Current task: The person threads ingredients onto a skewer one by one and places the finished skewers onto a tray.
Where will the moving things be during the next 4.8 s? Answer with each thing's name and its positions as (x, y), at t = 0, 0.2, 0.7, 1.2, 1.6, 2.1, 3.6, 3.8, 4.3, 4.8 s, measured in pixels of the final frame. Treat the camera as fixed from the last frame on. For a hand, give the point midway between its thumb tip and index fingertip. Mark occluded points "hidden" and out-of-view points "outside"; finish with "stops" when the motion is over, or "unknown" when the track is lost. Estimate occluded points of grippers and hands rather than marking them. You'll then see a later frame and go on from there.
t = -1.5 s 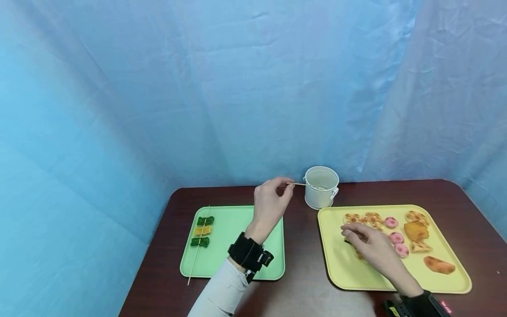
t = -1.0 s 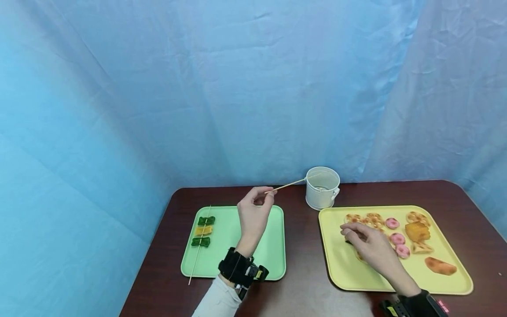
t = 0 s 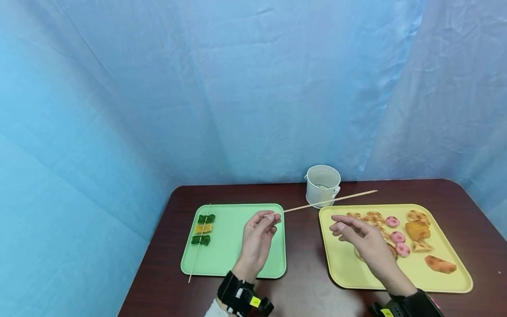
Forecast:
wooden skewer: (325, 203) (327, 212) (331, 217) (329, 227) (324, 237) (323, 239) (307, 229) stops
lotus root slice: (358, 254) (358, 254) (358, 254) (358, 254) (358, 254) (358, 254) (358, 254) (364, 251) (363, 253) (357, 240)
left hand: (274, 214) (282, 221) (289, 228) (299, 235) (311, 244) (313, 254) (289, 247) stops
right hand: (336, 220) (339, 217) (341, 216) (339, 219) (331, 226) (329, 229) (361, 248) (361, 248) (358, 247) (352, 232)

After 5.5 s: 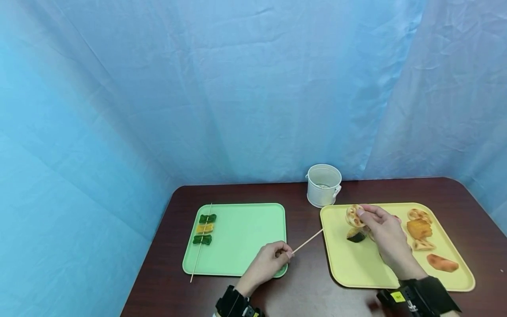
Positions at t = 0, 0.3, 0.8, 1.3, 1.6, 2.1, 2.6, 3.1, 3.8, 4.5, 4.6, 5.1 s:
wooden skewer: (314, 237) (315, 240) (314, 241) (314, 241) (316, 240) (315, 240) (315, 238) (315, 239) (313, 241) (310, 243) (307, 242) (302, 242)
lotus root slice: (356, 216) (356, 216) (353, 216) (349, 217) (346, 218) (338, 220) (336, 219) (337, 220) (325, 229) (315, 237) (313, 236) (306, 236)
left hand: (293, 254) (295, 256) (294, 257) (294, 256) (298, 253) (304, 251) (307, 251) (309, 250) (314, 246) (310, 247) (308, 247) (302, 246)
right hand: (360, 207) (360, 208) (357, 209) (353, 209) (351, 211) (343, 213) (341, 215) (341, 216) (327, 227) (333, 225) (342, 219) (353, 217)

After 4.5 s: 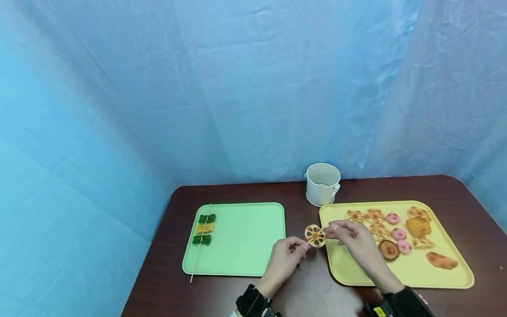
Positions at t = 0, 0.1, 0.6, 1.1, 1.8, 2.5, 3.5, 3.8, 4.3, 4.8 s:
lotus root slice: (314, 236) (312, 235) (306, 235) (305, 235) (304, 236) (305, 237) (308, 244) stops
green-skinned pumpkin wedge: (353, 234) (353, 234) (353, 234) (353, 234) (353, 233) (350, 232) (345, 214) (345, 213) (344, 214) (340, 216)
left hand: (310, 246) (307, 246) (301, 245) (300, 245) (300, 247) (299, 247) (301, 253) stops
right hand: (333, 224) (341, 218) (352, 216) (355, 228) (356, 230) (350, 230) (350, 212) stops

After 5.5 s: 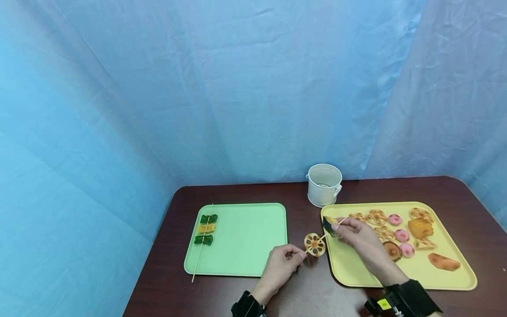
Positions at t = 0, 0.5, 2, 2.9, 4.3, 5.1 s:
wooden skewer: (310, 248) (310, 248) (301, 248) (299, 247) (300, 247) (304, 249)
lotus root slice: (314, 245) (315, 245) (305, 243) (302, 242) (303, 243) (308, 246)
green-skinned pumpkin wedge: (330, 225) (322, 230) (316, 231) (313, 230) (315, 230) (319, 233)
left hand: (307, 255) (307, 255) (300, 252) (298, 251) (299, 252) (302, 254)
right hand: (335, 224) (328, 229) (355, 210) (353, 216) (354, 219) (357, 205)

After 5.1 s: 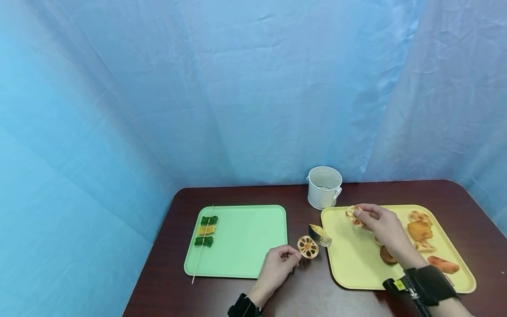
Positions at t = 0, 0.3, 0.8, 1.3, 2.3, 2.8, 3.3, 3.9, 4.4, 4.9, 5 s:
wooden skewer: (304, 251) (304, 251) (304, 253) (304, 253) (306, 250) (308, 250) (305, 252) (301, 249) (291, 244) (262, 241) (256, 239)
lotus root slice: (308, 247) (308, 247) (307, 249) (307, 249) (310, 246) (312, 245) (309, 248) (305, 245) (295, 239) (265, 235) (259, 233)
green-skinned pumpkin wedge: (319, 235) (319, 236) (319, 237) (319, 237) (322, 234) (323, 232) (321, 236) (317, 234) (307, 228) (275, 222) (269, 220)
lotus root slice: (356, 216) (354, 212) (349, 212) (345, 214) (336, 222) (334, 224) (334, 227) (330, 226) (319, 219) (286, 212) (279, 210)
left hand: (302, 256) (302, 256) (302, 258) (302, 258) (304, 254) (305, 255) (303, 257) (299, 252) (289, 247) (261, 244) (255, 242)
right hand: (357, 208) (356, 204) (353, 203) (347, 207) (339, 216) (338, 219) (334, 224) (332, 221) (337, 217) (343, 215) (342, 215)

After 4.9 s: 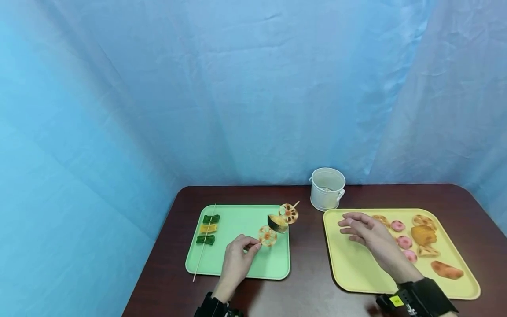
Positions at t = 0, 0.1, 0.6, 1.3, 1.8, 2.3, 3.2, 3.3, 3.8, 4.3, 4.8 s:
wooden skewer: (264, 241) (258, 239) (233, 235) (222, 243) stops
lotus root slice: (268, 236) (262, 234) (235, 229) (222, 237) stops
green-skinned pumpkin wedge: (277, 223) (271, 221) (238, 213) (224, 224) stops
lotus root slice: (288, 213) (282, 210) (242, 203) (228, 213) stops
wooden skewer: hidden hidden hidden hidden hidden hidden (328, 190) (328, 190) (328, 190) (329, 191) (344, 192)
left hand: (263, 244) (257, 243) (235, 240) (223, 246) (222, 249) (235, 222) (276, 221) (276, 222) (276, 226) stops
right hand: (346, 218) (345, 218) (343, 218) (341, 220) (341, 221) (344, 222) (338, 196) (337, 193) (329, 190) (332, 191) (356, 196)

